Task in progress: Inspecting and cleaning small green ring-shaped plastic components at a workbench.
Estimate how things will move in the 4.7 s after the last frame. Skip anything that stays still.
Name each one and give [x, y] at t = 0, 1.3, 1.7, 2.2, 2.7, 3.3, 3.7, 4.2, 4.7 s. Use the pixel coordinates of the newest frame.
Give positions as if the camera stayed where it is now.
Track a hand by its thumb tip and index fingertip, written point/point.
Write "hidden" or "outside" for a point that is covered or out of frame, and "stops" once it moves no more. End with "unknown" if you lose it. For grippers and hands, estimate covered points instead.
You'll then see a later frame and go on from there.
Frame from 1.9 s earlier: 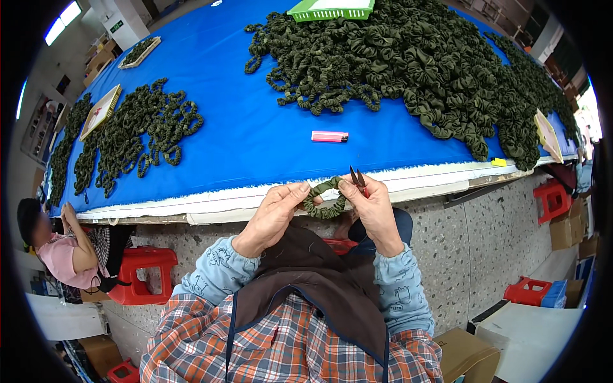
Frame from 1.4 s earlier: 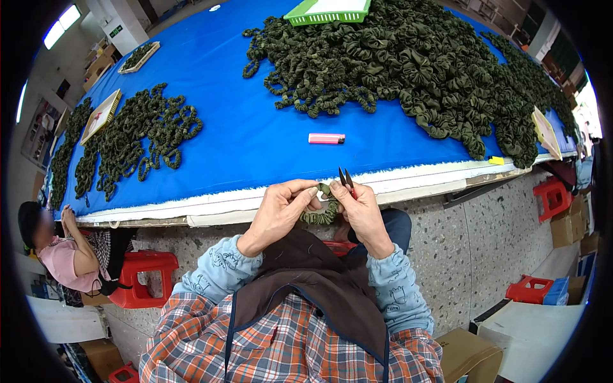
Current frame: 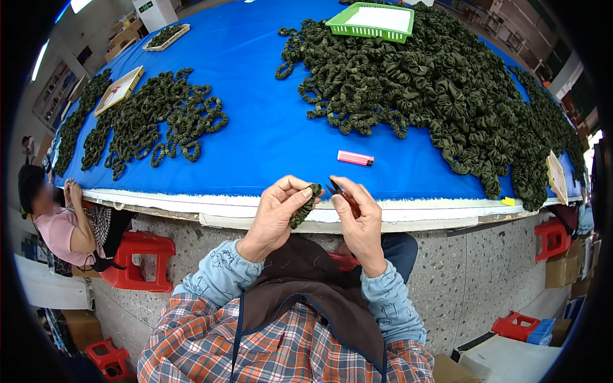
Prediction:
red-handled thread snips: [345, 196] [390, 178] [342, 183] [361, 183] [353, 202] [372, 206] [366, 191] [305, 248] [332, 216]
dark green scrunchie: hidden [326, 127] [329, 173] [332, 180] [339, 213] [338, 228] [332, 217] [300, 209] [309, 218]
left hand: [309, 192]/[309, 190] [311, 136]/[313, 136] [322, 171]/[327, 171] [321, 179]/[327, 179] [326, 208]/[324, 199] [319, 217]/[321, 204] [311, 231]/[316, 225] [303, 211]/[315, 201] [310, 218]/[318, 211]
right hand: [329, 199]/[335, 178] [381, 180]/[386, 168] [340, 188]/[344, 171] [355, 188]/[356, 174] [340, 215]/[335, 200] [349, 222]/[355, 210] [352, 211]/[357, 203] [312, 239]/[304, 221] [325, 219]/[322, 202]

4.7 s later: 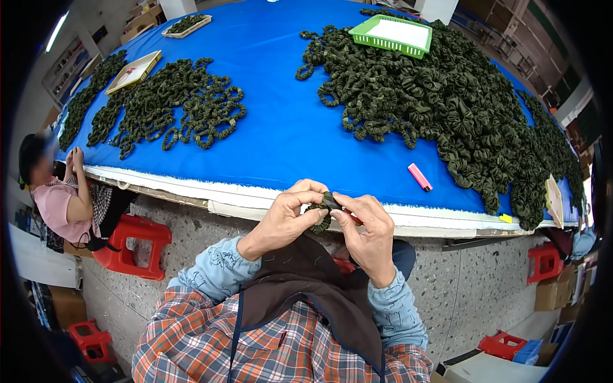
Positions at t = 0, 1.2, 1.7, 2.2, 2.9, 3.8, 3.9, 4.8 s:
red-handled thread snips: [345, 213] [375, 202] [353, 207] [361, 208] [380, 182] [364, 195] [364, 195] [376, 209]
dark green scrunchie: [322, 213] [345, 205] [340, 202] [336, 202] hidden hidden hidden hidden
dark green scrunchie: [329, 94] [329, 94] [329, 94] [329, 94] [325, 99] [352, 197] [349, 198] [359, 194]
left hand: [323, 213]/[331, 207] [332, 201]/[338, 197] [333, 197]/[337, 193] [323, 195]/[328, 190] [318, 101]/[318, 100] [348, 184]/[349, 184] [346, 185]/[348, 188] [349, 187]/[355, 191]
right hand: [337, 215]/[337, 198] [351, 211]/[353, 202] [351, 208]/[354, 196] [351, 204]/[352, 193] [368, 180]/[372, 169] [356, 195]/[358, 186] [355, 198]/[358, 186] [362, 206]/[364, 187]

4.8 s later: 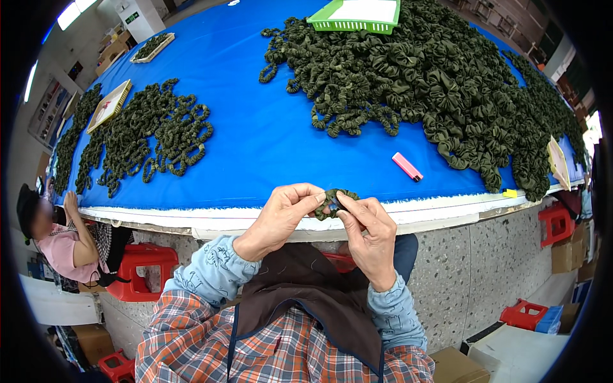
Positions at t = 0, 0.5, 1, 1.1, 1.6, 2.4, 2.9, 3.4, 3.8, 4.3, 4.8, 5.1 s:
red-handled thread snips: [356, 216] [356, 217] [369, 207] [371, 204] [364, 185] [300, 209] [312, 212] [311, 206] [318, 192] [330, 195] [316, 212] [319, 199]
dark green scrunchie: [333, 204] [332, 202] [337, 205] [337, 206] [338, 187] stops
dark green scrunchie: hidden hidden [232, 191] [232, 191] [232, 191] [246, 196] [253, 196] [257, 199] [267, 204] [256, 208] [255, 209] [247, 208]
left hand: [322, 197]/[330, 200] [322, 198]/[330, 200] [322, 198]/[329, 199] [321, 198]/[330, 200] [247, 179]/[248, 165] [261, 191]/[262, 174] [262, 192]/[260, 174] [265, 193]/[263, 176] [274, 197]/[273, 177] [281, 197]/[283, 187] [278, 195]/[282, 187] [274, 193]/[274, 181]
right hand: [341, 215]/[340, 195] [340, 214]/[339, 195] [348, 209]/[353, 189] [353, 205]/[360, 185] [356, 187]/[361, 170] [298, 210]/[294, 197] [303, 215]/[301, 199] [307, 209]/[307, 195] [303, 199]/[298, 198] [312, 199]/[307, 201] [301, 213]/[299, 194] [309, 203]/[311, 193]

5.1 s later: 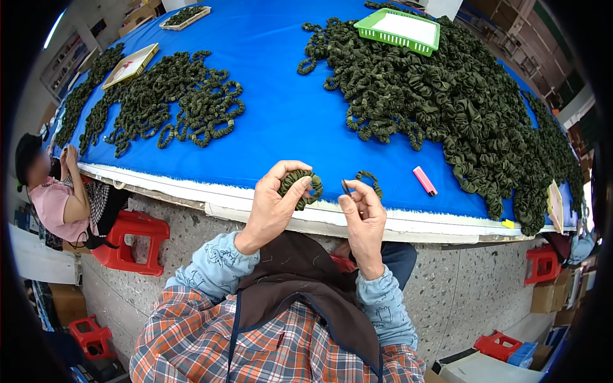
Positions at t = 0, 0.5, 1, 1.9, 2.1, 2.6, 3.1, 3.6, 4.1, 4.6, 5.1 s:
red-handled thread snips: [350, 194] [349, 192] [340, 193] [350, 199] [352, 199] [357, 204] [341, 212] [352, 216] [338, 208] [347, 214] [355, 210]
dark green scrunchie: [301, 188] [295, 185] [306, 193] [315, 209] [315, 206] [318, 204] [317, 203] [321, 209] stops
left hand: [309, 181]/[310, 169] [291, 167]/[297, 157] [288, 168]/[297, 161] [312, 198]/[319, 201] [311, 194]/[318, 198] [313, 190]/[319, 193] [313, 189]/[320, 193] [317, 198]/[321, 198] [316, 205]/[319, 199] stops
right hand: [339, 197]/[343, 188] [329, 202]/[329, 195] [336, 194]/[327, 199] [328, 205]/[329, 194] [328, 200]/[330, 189] [334, 204]/[337, 188] [331, 214]/[334, 195] [335, 215]/[339, 195] [335, 211]/[335, 194] [336, 213]/[338, 196] [338, 213]/[342, 195]

